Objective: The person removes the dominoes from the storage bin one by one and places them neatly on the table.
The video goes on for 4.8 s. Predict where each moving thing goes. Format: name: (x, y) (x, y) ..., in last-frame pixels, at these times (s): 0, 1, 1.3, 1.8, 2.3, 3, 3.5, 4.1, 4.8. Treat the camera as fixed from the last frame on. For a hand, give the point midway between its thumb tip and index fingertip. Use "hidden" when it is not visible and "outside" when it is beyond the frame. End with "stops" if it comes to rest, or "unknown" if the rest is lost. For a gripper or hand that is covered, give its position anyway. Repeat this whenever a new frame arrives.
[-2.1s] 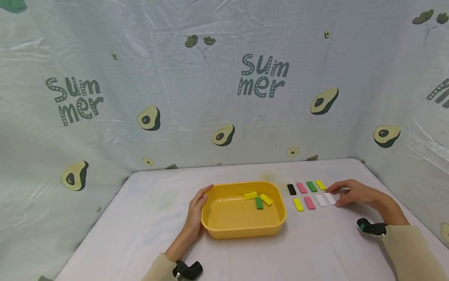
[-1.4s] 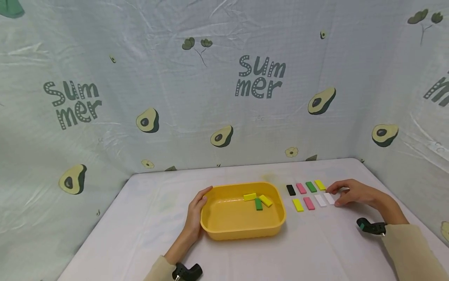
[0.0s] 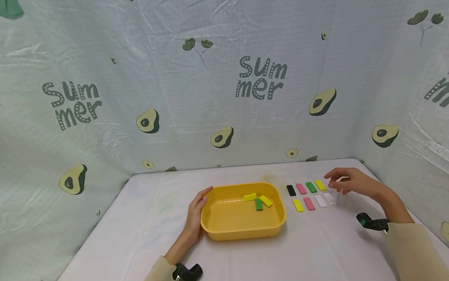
yellow domino: (250, 197) (250, 197) (250, 197) (248, 200) (243, 207) (243, 212) (243, 213) (244, 211) (255, 194)
right hand: (323, 182) (254, 180) (245, 195) (245, 204) (245, 208) (239, 215) (239, 215) (239, 213) (250, 198)

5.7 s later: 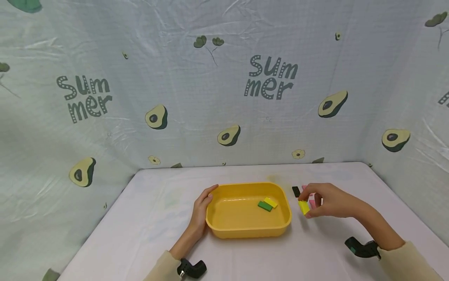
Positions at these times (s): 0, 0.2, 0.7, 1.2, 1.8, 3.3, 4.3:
yellow domino: (304, 208) (312, 215) (313, 230) (312, 230) (313, 231) hidden hidden
yellow domino: (271, 202) (271, 202) (271, 202) (271, 202) (271, 202) hidden (254, 210)
green domino: (265, 206) (265, 206) (265, 206) (265, 206) (265, 206) (253, 213) (248, 210)
right hand: (299, 209) (306, 217) (307, 232) (307, 231) (307, 226) (253, 213) (250, 212)

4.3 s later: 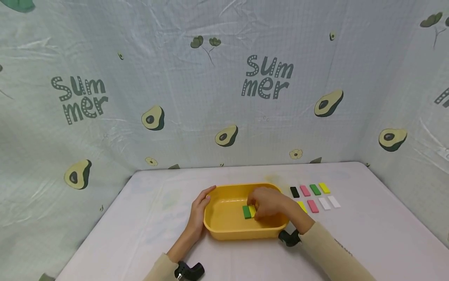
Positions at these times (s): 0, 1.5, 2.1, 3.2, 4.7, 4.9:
yellow domino: (253, 211) (259, 195) (278, 196) (323, 216) (325, 221) (325, 221)
right hand: (248, 212) (255, 198) (273, 197) (317, 216) (292, 202) (268, 198)

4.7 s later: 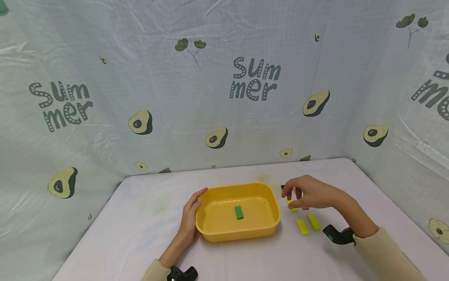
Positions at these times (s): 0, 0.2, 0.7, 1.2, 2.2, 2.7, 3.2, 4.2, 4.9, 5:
green domino: (239, 212) (239, 212) (239, 212) (240, 213) (239, 212) (241, 206) (244, 201) (283, 194) (318, 201) (321, 204)
right hand: (282, 203) (258, 201) (233, 208) (234, 215) (235, 214) (237, 208) (240, 203) (278, 196) (312, 203) (316, 204)

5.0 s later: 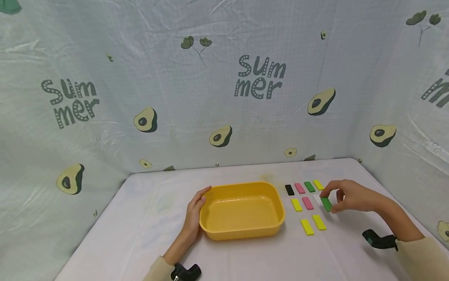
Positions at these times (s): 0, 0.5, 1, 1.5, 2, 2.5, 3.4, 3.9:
green domino: (326, 204) (331, 219) stops
right hand: (321, 204) (327, 218) (326, 220) (325, 220) (326, 219) (326, 219) (326, 219) (327, 210)

